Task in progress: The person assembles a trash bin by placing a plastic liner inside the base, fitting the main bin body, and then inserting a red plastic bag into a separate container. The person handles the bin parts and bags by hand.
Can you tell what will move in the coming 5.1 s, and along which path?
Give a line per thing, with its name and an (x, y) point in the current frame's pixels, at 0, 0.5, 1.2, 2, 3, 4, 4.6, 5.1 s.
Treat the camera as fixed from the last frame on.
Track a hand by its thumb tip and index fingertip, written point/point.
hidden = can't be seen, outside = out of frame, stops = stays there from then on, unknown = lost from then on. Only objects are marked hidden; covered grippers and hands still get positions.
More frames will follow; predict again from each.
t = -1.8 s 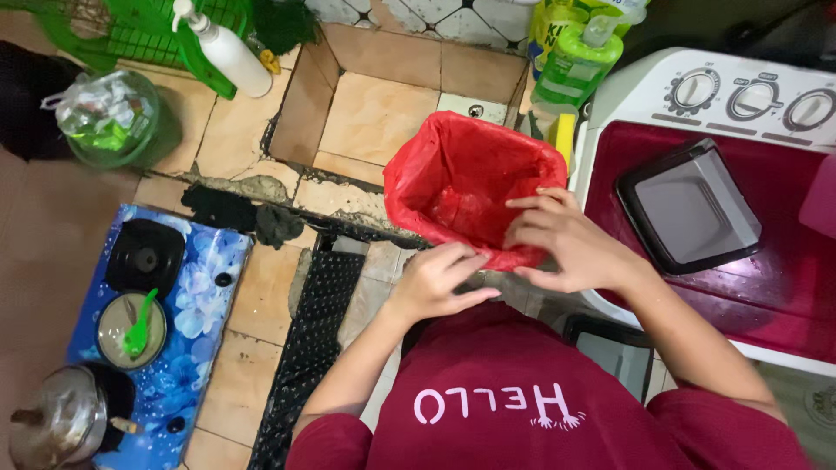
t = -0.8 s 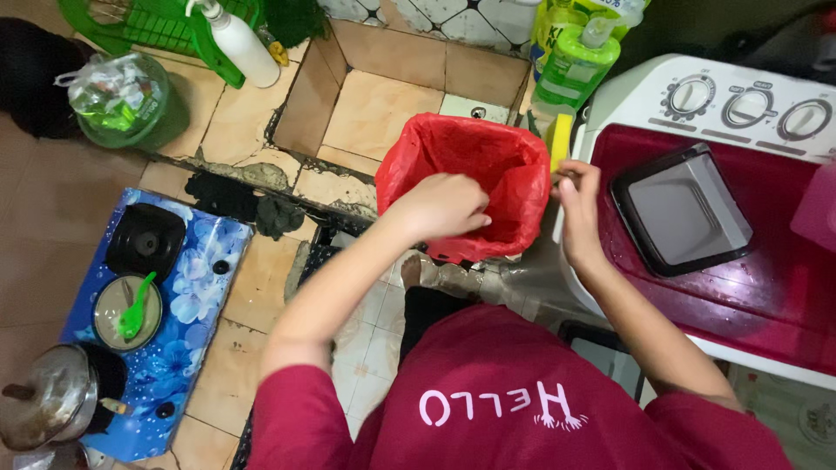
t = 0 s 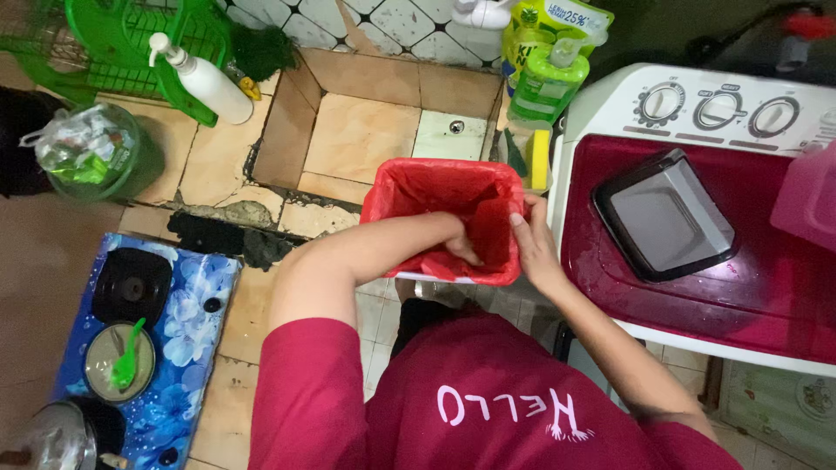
grey and black swing bin lid: (664, 215) (664, 215) (664, 215) (664, 215) (664, 215) (651, 251) (700, 134) (407, 115)
left hand: (503, 243)/(498, 247) (390, 198)/(386, 147) (379, 215)/(358, 190) (379, 283)/(377, 278) (451, 309)/(444, 269) (599, 277)/(581, 232) (548, 219)/(557, 197) (294, 137)/(329, 126)
right hand: (515, 215)/(519, 198) (466, 237)/(474, 234) (428, 180)/(385, 149) (509, 279)/(502, 265) (496, 298)/(501, 265) (594, 282)/(609, 279) (691, 210)/(700, 210) (391, 223)/(389, 200)

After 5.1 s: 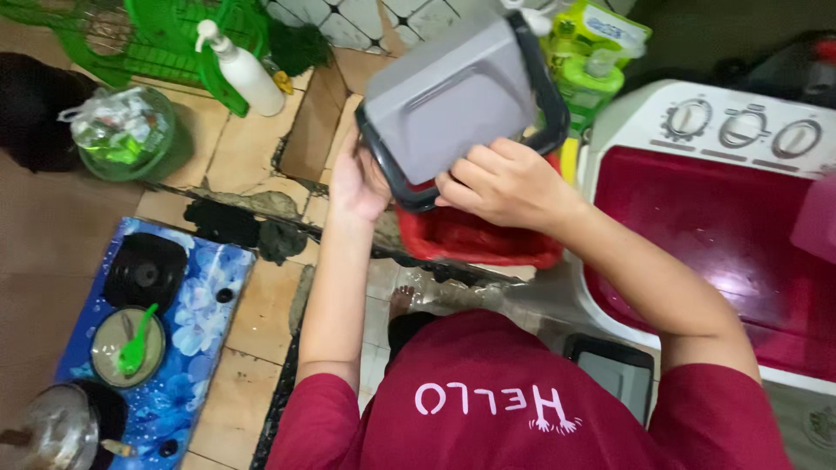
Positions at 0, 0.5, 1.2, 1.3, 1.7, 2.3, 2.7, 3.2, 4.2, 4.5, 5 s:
trash bin lined with red plastic bag: (477, 225) (471, 194) (474, 202) (470, 194) (470, 186) (459, 173) (474, 186) (483, 183) (478, 177) (466, 186) (469, 188)
grey and black swing bin lid: (457, 107) (348, 93) (349, 105) (352, 104) (340, 96) (352, 101) (377, 108) (423, 124) (424, 120) (448, 119) (365, 66)
left hand: (351, 120)/(383, 113) (304, 113)/(322, 111) (322, 120)/(344, 127) (323, 121)/(347, 126) (315, 109)/(335, 114) (318, 113)/(339, 117) (348, 123)/(368, 129) (379, 125)/(391, 139) (381, 122)/(396, 136) (369, 95)/(390, 116) (340, 92)/(357, 98)
right hand: (445, 198)/(446, 175) (508, 168)/(534, 155) (519, 181)/(553, 172) (510, 173)/(563, 152) (381, 192)/(380, 165) (364, 191)/(380, 154) (421, 240)/(428, 215) (458, 224)/(471, 204) (514, 199)/(556, 178) (562, 157)/(569, 132) (520, 157)/(537, 126)

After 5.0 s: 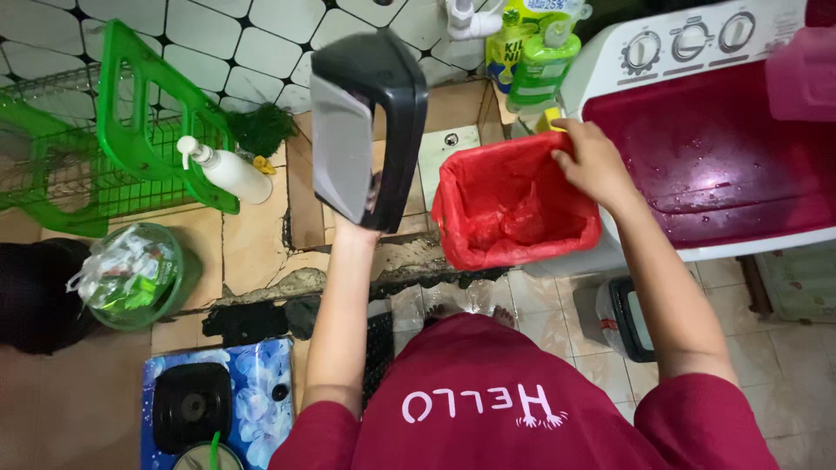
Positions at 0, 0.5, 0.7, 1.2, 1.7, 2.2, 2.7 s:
trash bin lined with red plastic bag: (517, 200) (514, 208) (510, 201) (518, 202) (509, 193) (528, 257) (528, 257)
grey and black swing bin lid: (367, 128) (342, 158) (356, 159) (363, 167) (393, 145) (550, 148) (543, 193)
left hand: (352, 161)/(372, 160) (357, 183)/(373, 169) (342, 182)/(366, 171) (349, 193)/(373, 195) (355, 176)/(374, 181) (443, 130)/(460, 117) (456, 172)/(447, 157)
right hand: (552, 152)/(555, 119) (461, 165)/(457, 147) (441, 166)/(448, 156) (445, 215)/(446, 214) (529, 147)/(540, 130) (611, 175)/(645, 131) (621, 211)/(631, 180)

